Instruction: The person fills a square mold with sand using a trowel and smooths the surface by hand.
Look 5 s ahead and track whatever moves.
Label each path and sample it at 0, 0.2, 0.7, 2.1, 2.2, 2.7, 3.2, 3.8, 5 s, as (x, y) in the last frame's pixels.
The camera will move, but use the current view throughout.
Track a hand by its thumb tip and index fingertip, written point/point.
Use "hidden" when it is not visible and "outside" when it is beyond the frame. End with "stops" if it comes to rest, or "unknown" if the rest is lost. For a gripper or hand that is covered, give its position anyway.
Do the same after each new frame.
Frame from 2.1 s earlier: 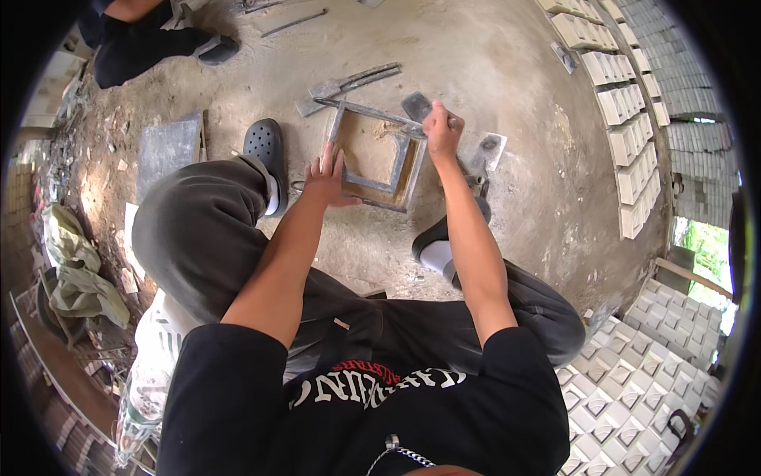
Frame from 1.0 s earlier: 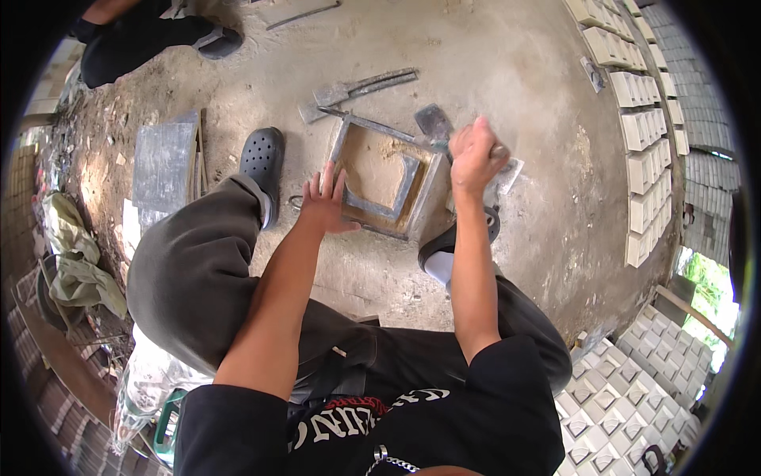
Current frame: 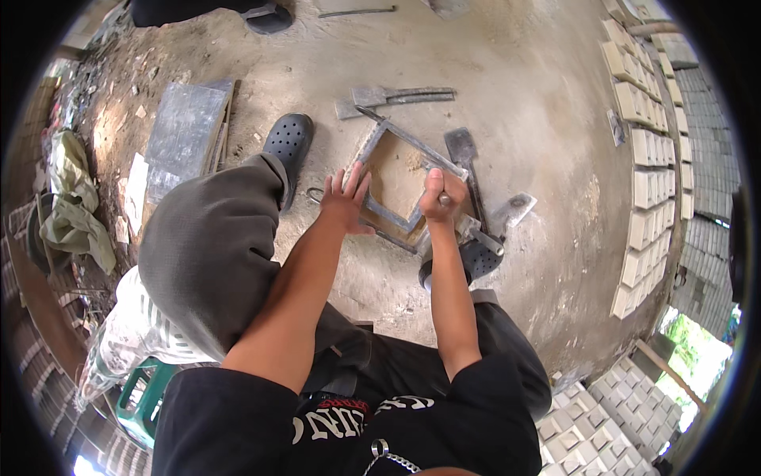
metal hand tamper: (440, 190) (439, 179) (430, 183) (440, 154) (447, 156) (431, 162) (438, 158) (424, 158) (421, 168)
right hand: (440, 169)/(434, 190) (461, 159)/(449, 187) (429, 159)/(425, 178) (461, 119)/(456, 146) (471, 121)/(464, 151) (456, 130)/(445, 155) (464, 128)/(454, 159) (454, 124)/(443, 152) (443, 136)/(437, 165)

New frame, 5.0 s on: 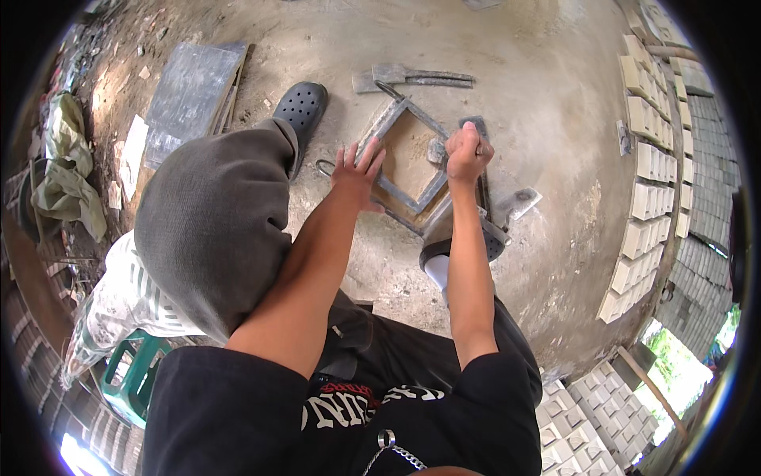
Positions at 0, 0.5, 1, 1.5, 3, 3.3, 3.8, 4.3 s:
metal hand tamper: (444, 152) (444, 141) (438, 153) (426, 152) (485, 157) (478, 167) (449, 172) (450, 152)
right hand: (469, 123)/(459, 152) (471, 123)/(462, 150) (458, 135)/(454, 163) (441, 133)/(436, 160) (505, 145)/(501, 171) (499, 154)/(491, 181) (442, 164)/(444, 177) (420, 145)/(424, 162)

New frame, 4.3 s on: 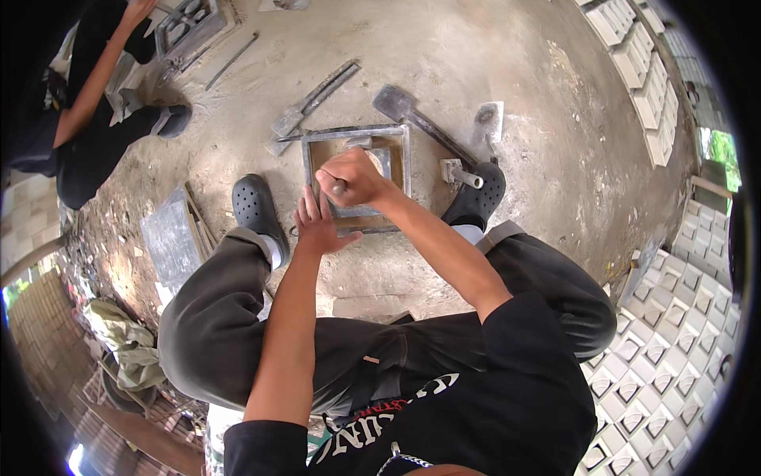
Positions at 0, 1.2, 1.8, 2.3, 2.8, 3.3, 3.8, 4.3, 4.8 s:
metal hand tamper: (354, 155) (418, 149) (405, 157) (403, 163) (408, 170) (414, 175) (414, 174) (404, 185) (400, 196)
right hand: (324, 174)/(342, 182) (445, 107)/(443, 143) (418, 121)/(424, 157) (399, 133)/(406, 161) (420, 137)/(428, 167) (428, 140)/(429, 172) (425, 139)/(429, 173) (406, 153)/(410, 182) (399, 169)/(404, 193)

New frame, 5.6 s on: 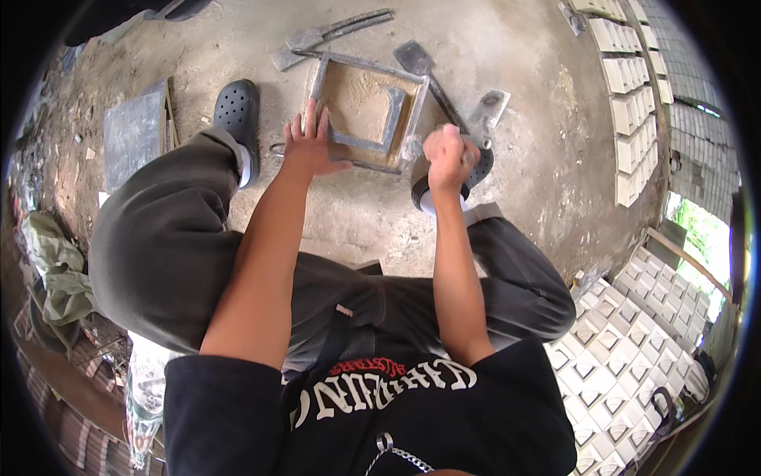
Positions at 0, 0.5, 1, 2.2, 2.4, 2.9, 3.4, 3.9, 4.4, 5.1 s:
metal hand tamper: (421, 149) (422, 142) (414, 143) (416, 163) (421, 169) (411, 177) (408, 170) (413, 181) (400, 184) (412, 168)
right hand: (448, 127)/(442, 157) (439, 124)/(430, 152) (427, 113)/(421, 141) (439, 147)/(433, 168) (459, 166)/(447, 185) (418, 168)/(417, 188) (415, 161)/(413, 180) (414, 173)/(416, 191) (390, 176)/(396, 189) (418, 153)/(417, 177)

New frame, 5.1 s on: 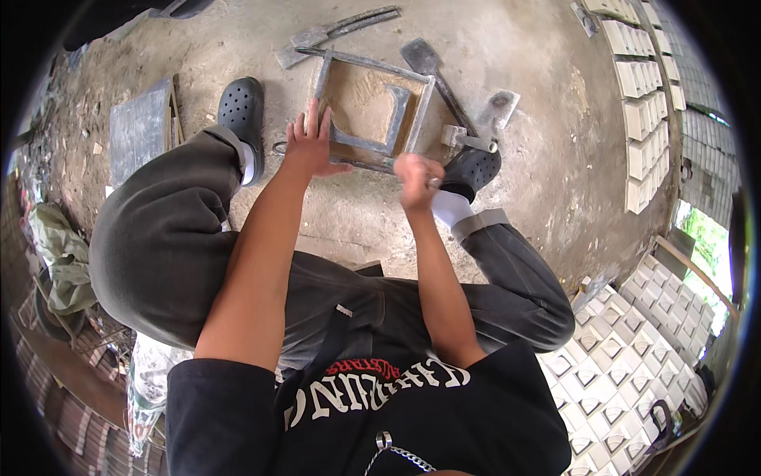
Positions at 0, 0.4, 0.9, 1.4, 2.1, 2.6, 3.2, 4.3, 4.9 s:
metal hand tamper: (409, 170) (407, 157) (413, 157) (408, 156) (410, 156) (413, 158) (412, 163) (404, 174) (395, 160)
right hand: (415, 156)/(415, 180) (403, 143)/(407, 168) (455, 135)/(450, 164) (435, 138)/(421, 167) (434, 134)/(422, 162) (434, 135)/(420, 165) (438, 146)/(418, 168) (428, 157)/(410, 183) (400, 146)/(403, 171)

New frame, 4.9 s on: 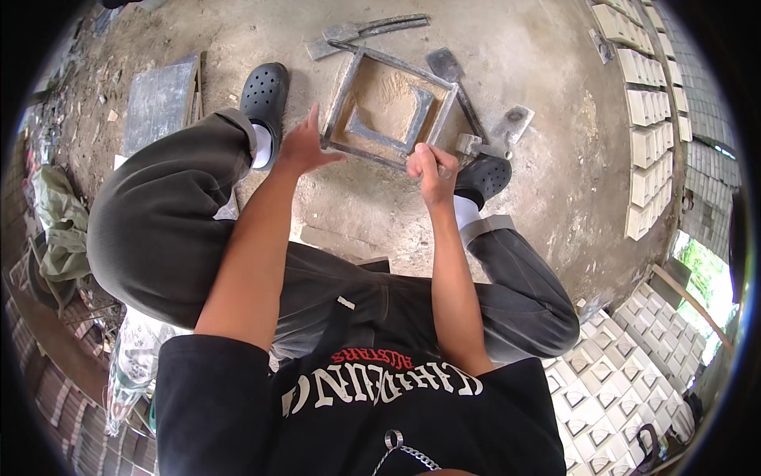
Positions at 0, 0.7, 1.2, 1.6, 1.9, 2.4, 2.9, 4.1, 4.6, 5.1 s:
metal hand tamper: (416, 158) (390, 153) (406, 161) (405, 162) (409, 163) (402, 171) (365, 149) (350, 108) (347, 126) (345, 128)
left hand: (344, 157)/(320, 105) (327, 153)/(329, 124) (326, 153)/(331, 124) (326, 152)/(340, 101) (322, 151)/(344, 97) stops
right hand: (423, 146)/(422, 170) (405, 135)/(408, 159) (423, 147)/(424, 172) (411, 148)/(412, 170) (415, 147)/(416, 168) (400, 156)/(406, 174) (373, 138)/(380, 157) (359, 73)/(354, 106) (369, 100)/(367, 133) (362, 111)/(358, 138)

